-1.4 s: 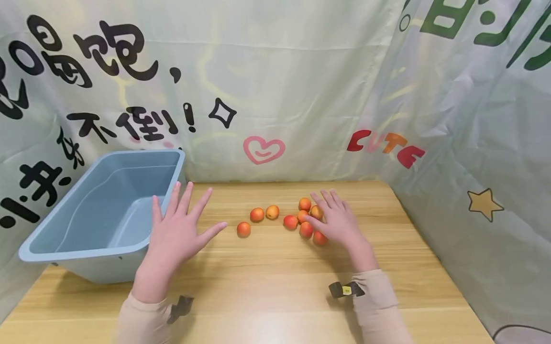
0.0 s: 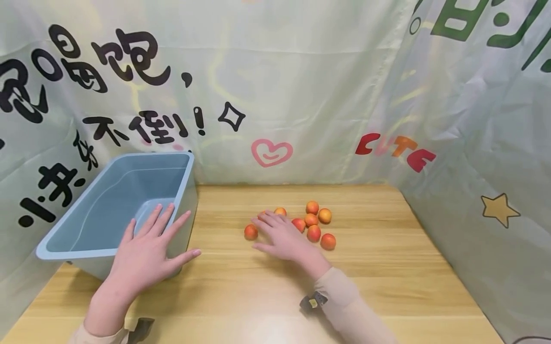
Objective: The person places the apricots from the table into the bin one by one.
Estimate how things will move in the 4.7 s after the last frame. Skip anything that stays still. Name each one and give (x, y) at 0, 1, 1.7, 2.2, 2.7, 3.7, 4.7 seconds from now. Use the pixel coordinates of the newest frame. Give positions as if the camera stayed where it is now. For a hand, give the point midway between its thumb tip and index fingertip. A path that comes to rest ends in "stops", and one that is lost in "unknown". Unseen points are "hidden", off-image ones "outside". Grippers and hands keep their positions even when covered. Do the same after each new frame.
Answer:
red-orange apricot: (251, 232) (251, 232) (248, 232) (239, 226) (230, 217) (213, 193) (180, 177)
right hand: (256, 233) (249, 230) (248, 232) (239, 227) (230, 217) (212, 193) (178, 178)

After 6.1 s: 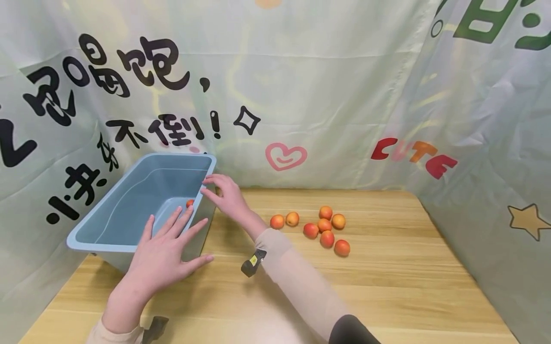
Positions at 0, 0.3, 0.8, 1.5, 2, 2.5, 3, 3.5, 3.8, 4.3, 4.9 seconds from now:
red-orange apricot: (277, 222) (277, 222) (277, 222) (277, 222) (277, 222) (277, 221) (277, 220) (271, 214) (266, 211) (254, 206) (237, 201)
right hand: (205, 186) (213, 193) (235, 200) (260, 207) (274, 212) (277, 222) (277, 221) (271, 214) (266, 211) (253, 207) (236, 202)

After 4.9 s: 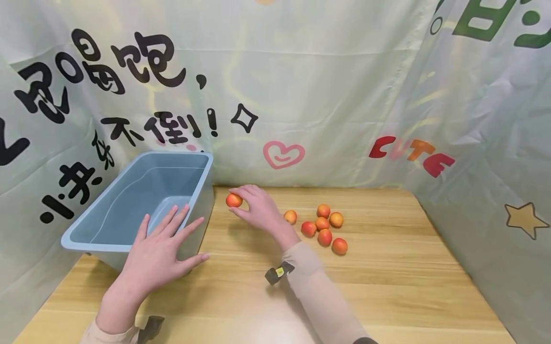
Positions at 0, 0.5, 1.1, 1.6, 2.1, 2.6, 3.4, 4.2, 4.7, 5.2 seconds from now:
red-orange apricot: (234, 200) (222, 190) (202, 181) (193, 180) (192, 180) (187, 185) (173, 197) stops
right hand: (233, 200) (220, 190) (200, 180) (191, 179) (191, 179) (192, 178) (202, 188) (238, 197) (258, 201) (273, 206)

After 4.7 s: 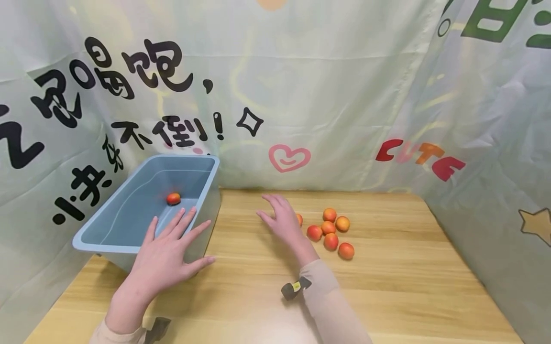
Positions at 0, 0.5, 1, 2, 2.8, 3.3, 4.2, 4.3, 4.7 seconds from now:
yellow-orange apricot: (297, 220) (297, 220) (297, 220) (293, 218) (280, 213) (265, 211) (232, 196) (227, 194) (211, 184)
right hand: (263, 204) (279, 209) (287, 214) (293, 217) (276, 213) (261, 211) (225, 195) (221, 193) (204, 184)

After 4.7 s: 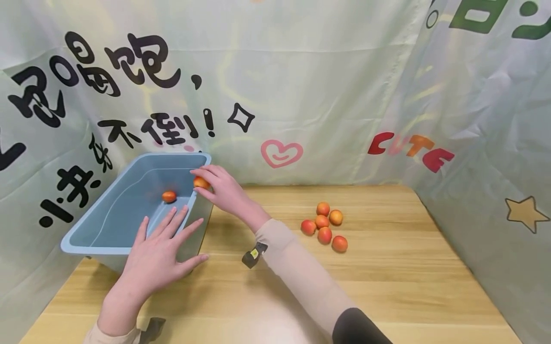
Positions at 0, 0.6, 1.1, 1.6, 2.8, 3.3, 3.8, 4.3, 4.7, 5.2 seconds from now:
yellow-orange apricot: (201, 183) (190, 180) (188, 180) hidden (173, 211) stops
right hand: (195, 182) (183, 177) (183, 180) (186, 179) (213, 193) (243, 196) (275, 199) (296, 209) (305, 217) (309, 225)

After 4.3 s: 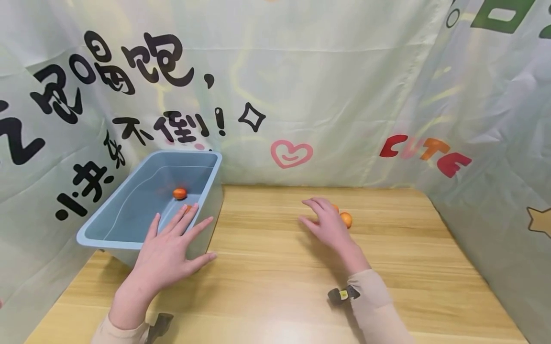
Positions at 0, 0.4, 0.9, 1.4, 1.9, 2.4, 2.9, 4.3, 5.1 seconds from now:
reddish apricot: (317, 230) (317, 230) (317, 228) (316, 227) (313, 223) (299, 218) (277, 210) (231, 190) (207, 181)
right hand: (305, 211) (314, 219) (317, 227) (318, 229) (314, 224) (299, 219) (277, 211) (229, 191) (205, 181)

